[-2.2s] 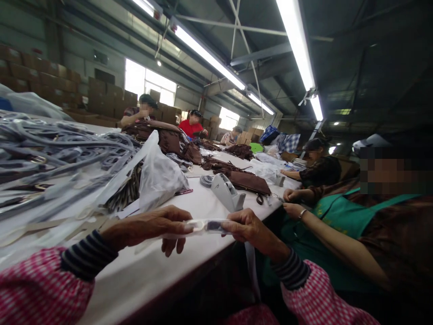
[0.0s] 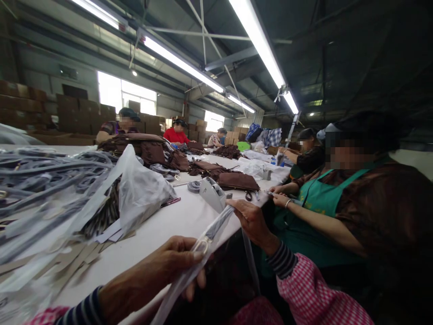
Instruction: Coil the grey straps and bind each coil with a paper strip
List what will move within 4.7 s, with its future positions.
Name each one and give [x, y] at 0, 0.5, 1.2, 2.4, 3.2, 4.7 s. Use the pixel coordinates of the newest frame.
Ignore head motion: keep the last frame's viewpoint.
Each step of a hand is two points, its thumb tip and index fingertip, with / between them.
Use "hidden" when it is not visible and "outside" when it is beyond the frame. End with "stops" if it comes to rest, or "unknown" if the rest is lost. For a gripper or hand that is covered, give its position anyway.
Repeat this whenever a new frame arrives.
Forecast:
grey strap in clear plastic sleeve: [218, 226] [201, 223] [222, 221] [219, 224] [206, 222] [210, 241]
left hand: [206, 251]/[209, 261] [209, 218]/[211, 222] [213, 235]/[219, 243] [203, 226]/[201, 230] [207, 223]/[213, 229] [212, 242]/[204, 257]
right hand: [232, 209]/[223, 204] [195, 238]/[189, 252] [237, 209]/[229, 204] [229, 228]/[233, 234] [207, 218]/[210, 225] [210, 228]/[219, 239]

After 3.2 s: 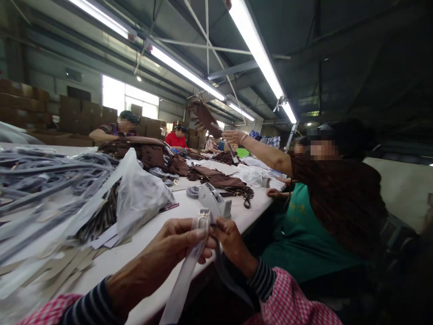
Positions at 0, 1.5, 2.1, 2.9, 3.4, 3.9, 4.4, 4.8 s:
grey strap in clear plastic sleeve: [206, 230] [209, 250] [191, 220] [213, 236] [185, 230] [191, 240] [198, 237] [182, 222]
left hand: [208, 231]/[213, 237] [211, 251]/[203, 268] [196, 211]/[199, 223] [209, 238]/[204, 263] [185, 216]/[187, 225] [191, 231]/[190, 236] [200, 218]/[199, 244] [184, 207]/[191, 209]
right hand: [207, 226]/[210, 233] [210, 236]/[218, 248] [198, 230]/[187, 239] [216, 219]/[219, 214] [200, 231]/[189, 239] [200, 271]/[204, 270] [204, 219]/[204, 235] [178, 266]/[165, 281]

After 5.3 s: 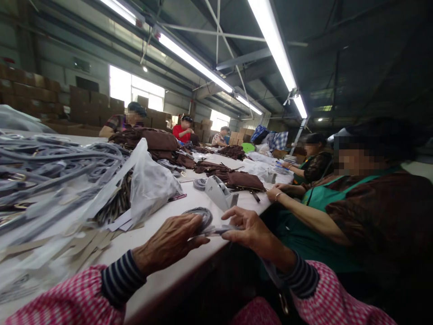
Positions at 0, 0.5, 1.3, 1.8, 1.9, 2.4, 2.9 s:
grey strap in clear plastic sleeve: [202, 223] [195, 234] [196, 241] [189, 231] [191, 233] [188, 226] [187, 228]
left hand: [207, 238]/[199, 232] [198, 248]/[184, 249] [191, 249]/[189, 246] [186, 242]/[195, 239] [183, 242]/[192, 241] [182, 237]/[188, 232] [184, 240]/[187, 238]
right hand: [221, 236]/[221, 221] [209, 229]/[211, 228] [204, 232]/[202, 235] [195, 240]/[190, 233] [198, 238]/[193, 230] [194, 233]/[190, 232] [194, 238]/[190, 233]

